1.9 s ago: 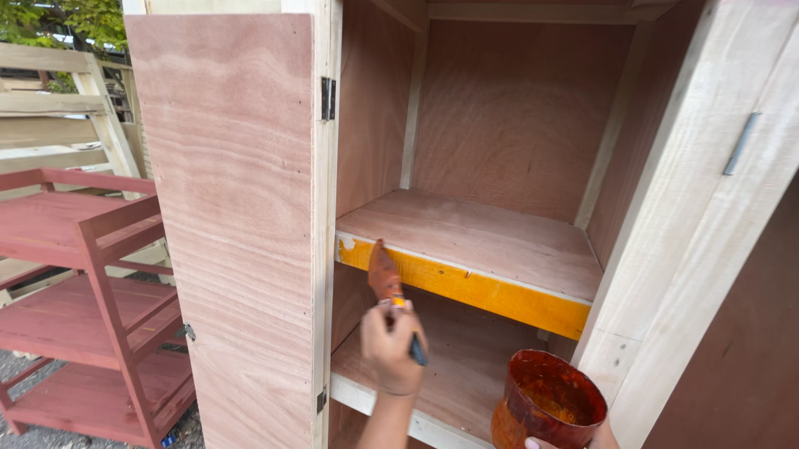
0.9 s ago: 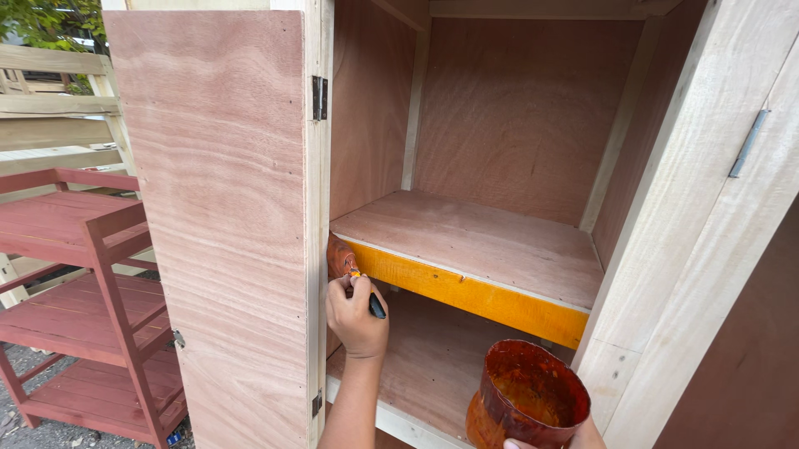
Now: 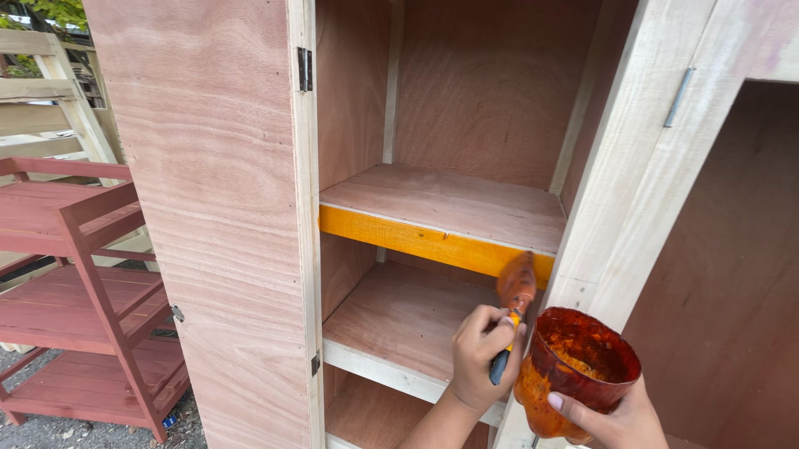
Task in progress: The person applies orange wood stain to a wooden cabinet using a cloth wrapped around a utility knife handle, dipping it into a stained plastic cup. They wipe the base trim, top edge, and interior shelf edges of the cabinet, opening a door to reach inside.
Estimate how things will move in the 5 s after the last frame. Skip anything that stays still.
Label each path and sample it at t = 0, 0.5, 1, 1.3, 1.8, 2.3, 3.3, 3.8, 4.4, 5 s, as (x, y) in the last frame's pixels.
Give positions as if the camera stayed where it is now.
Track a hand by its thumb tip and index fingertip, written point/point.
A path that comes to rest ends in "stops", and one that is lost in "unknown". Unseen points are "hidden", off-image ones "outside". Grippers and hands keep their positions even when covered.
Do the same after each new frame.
cloth-wrapped brush with yellow and black handle: (514, 312) (386, 267) (333, 245) (342, 172) (383, 156) (378, 119) (389, 134) (421, 212) (421, 186) (337, 172)
stained plastic cup: (574, 374) (581, 393) (504, 360) (494, 359) (476, 354) (482, 368) (453, 331) (477, 340) (485, 339) (461, 334)
left hand: (523, 324)/(513, 335) (387, 277)/(380, 283) (336, 256)/(329, 259) (342, 183)/(333, 169) (369, 167)/(377, 156) (363, 147)/(358, 143) (371, 157)/(369, 159) (444, 183)/(442, 183) (429, 170)/(421, 166) (344, 151)/(344, 145)
right hand: (557, 397)/(574, 340) (564, 416)/(596, 359) (481, 373)/(525, 329) (474, 372)/(513, 330) (456, 368)/(492, 325) (465, 382)/(498, 339) (435, 349)/(470, 300) (456, 359)/(493, 312) (462, 355)/(501, 312) (438, 351)/(482, 307)

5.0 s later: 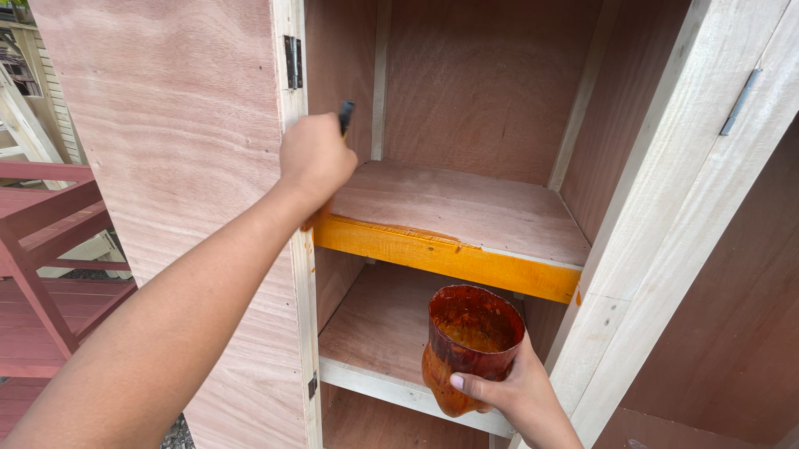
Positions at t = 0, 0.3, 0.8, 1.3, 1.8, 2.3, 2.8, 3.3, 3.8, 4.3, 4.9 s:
cloth-wrapped brush with yellow and black handle: (327, 175) (381, 145) (445, 184) (435, 217) (543, 226) (555, 219) (490, 217) (495, 288) (496, 295) (526, 259) (543, 130)
stained plastic cup: (471, 348) (479, 347) (524, 360) (536, 369) (572, 389) (572, 395) (538, 383) (570, 408) outside (621, 424) (635, 351)
left hand: (335, 151)/(334, 144) (361, 164)/(367, 158) (453, 161)/(441, 164) (437, 195)/(431, 202) (545, 202)/(535, 206) (559, 198)/(550, 197) (500, 202)/(484, 204) (517, 287)/(501, 264) (496, 246)/(490, 248) (499, 276)/(516, 274) (517, 168)/(520, 153)
right hand: (449, 370)/(489, 316) (456, 369)/(494, 313) (506, 386)/(538, 332) (513, 386)/(556, 343) (549, 410)/(593, 365) (544, 409)/(590, 368) (519, 404)/(556, 353) (554, 423)/(596, 380) outside/(646, 431) (599, 434)/(658, 402) (620, 357)/(670, 322)

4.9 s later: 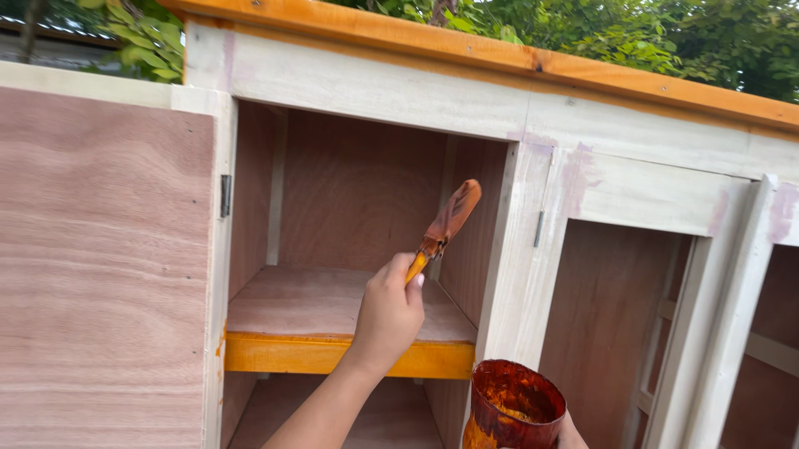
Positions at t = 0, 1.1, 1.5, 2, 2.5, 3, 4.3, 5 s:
cloth-wrapped brush with yellow and black handle: (431, 248) (437, 245) (400, 268) (291, 335) (263, 416) (377, 398) outside outside
stained plastic cup: (513, 410) (496, 352) (465, 366) (404, 396) outside outside outside outside
left hand: (417, 276)/(417, 264) (459, 240)/(431, 247) (411, 285)/(402, 273) (303, 335)/(292, 333) (266, 445)/(263, 420) (361, 395)/(360, 394) outside (256, 439)/(331, 410)
right hand: (505, 419)/(529, 380) (498, 374)/(494, 318) (470, 393)/(460, 330) (403, 420)/(406, 359) outside/(396, 421) outside outside outside

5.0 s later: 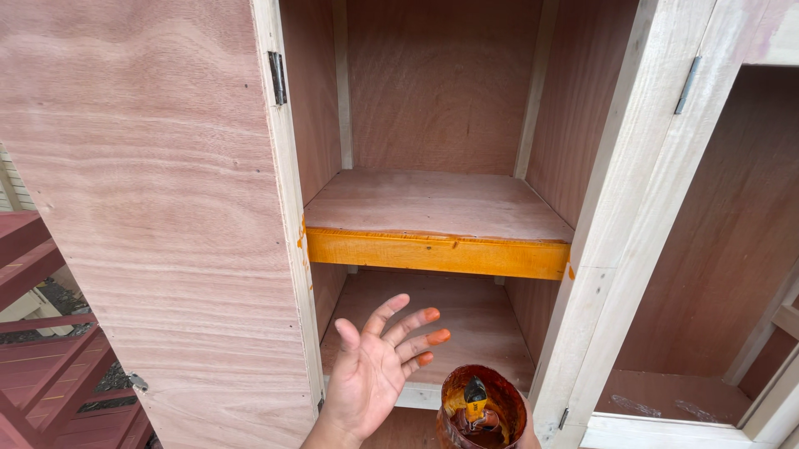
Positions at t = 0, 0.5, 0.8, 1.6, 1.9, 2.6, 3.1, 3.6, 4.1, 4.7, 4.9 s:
cloth-wrapped brush with yellow and black handle: (476, 412) (486, 413) (507, 403) (493, 385) (485, 390) (508, 412) (481, 415) outside outside (456, 389) (486, 367)
stained plastic cup: (481, 413) (489, 417) (509, 414) (503, 413) (501, 415) (508, 427) outside outside outside outside outside
left hand: (341, 321)/(411, 301) (410, 383)/(430, 339) (444, 395)/(455, 351) (446, 375)/(443, 358) (454, 373)/(449, 350) (525, 428)/(505, 407) (463, 401)/(463, 404) (462, 448)/outside outside (439, 382)/(439, 388) (483, 353)/(479, 359)
right hand: (468, 411)/(488, 367) (470, 437)/(500, 379) (489, 440)/(527, 385) (485, 435)/(518, 388) (482, 440)/(515, 388) outside/(515, 394) outside/(536, 419) outside/(542, 438) outside outside outside

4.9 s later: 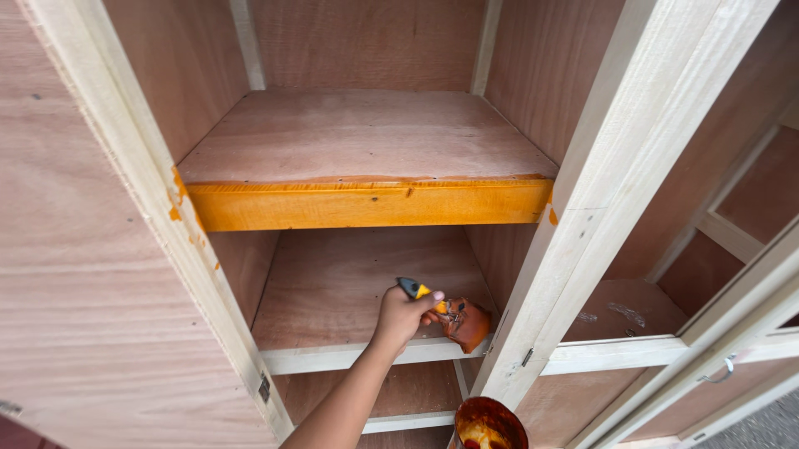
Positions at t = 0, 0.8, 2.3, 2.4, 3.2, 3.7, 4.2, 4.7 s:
cloth-wrapped brush with yellow and black handle: (443, 308) (482, 297) (461, 303) (470, 305) (394, 314) (337, 321) (285, 305) (289, 319)
stained plastic cup: (488, 428) (502, 439) (470, 423) (476, 425) (433, 404) (410, 404) (396, 406) (414, 388)
left hand: (439, 295)/(436, 302) (488, 279)/(478, 284) (468, 287)/(457, 295) (475, 290)/(465, 297) (397, 301)/(386, 312) (340, 307)/(326, 315) (287, 316)/(281, 312) (311, 306)/(309, 304)
right hand: (455, 442)/(481, 388) outside/(518, 400) outside/(483, 391) outside/(488, 395) (420, 443)/(445, 375) (398, 446)/(420, 372) outside/(404, 374) (401, 427)/(419, 357)

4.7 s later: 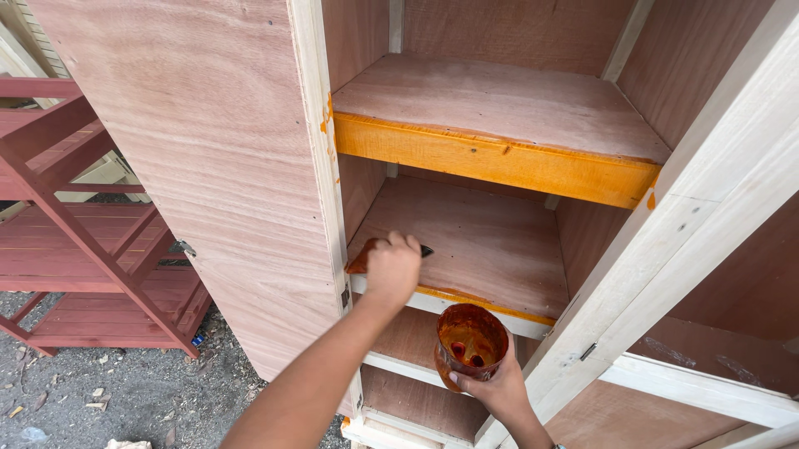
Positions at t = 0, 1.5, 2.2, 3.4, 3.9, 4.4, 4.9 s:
cloth-wrapped brush with yellow and black handle: (378, 256) (393, 281) (512, 312) (381, 305) (446, 315) (481, 321) (471, 336)
stained plastic cup: (471, 347) (496, 341) (548, 373) (524, 372) (559, 387) (572, 388) (546, 393)
left hand: (399, 250)/(397, 248) (413, 293)/(406, 281) (518, 315)/(510, 316) (368, 289)/(364, 299) (417, 315)/(421, 315) (442, 324)/(454, 326) (451, 361)/(463, 341)
right hand: (450, 374)/(483, 323) (478, 371)/(507, 322) (528, 400)/(563, 355) (507, 397)/(538, 349) (543, 416)/(577, 369) (552, 412)/(594, 371) (520, 415)/(571, 378)

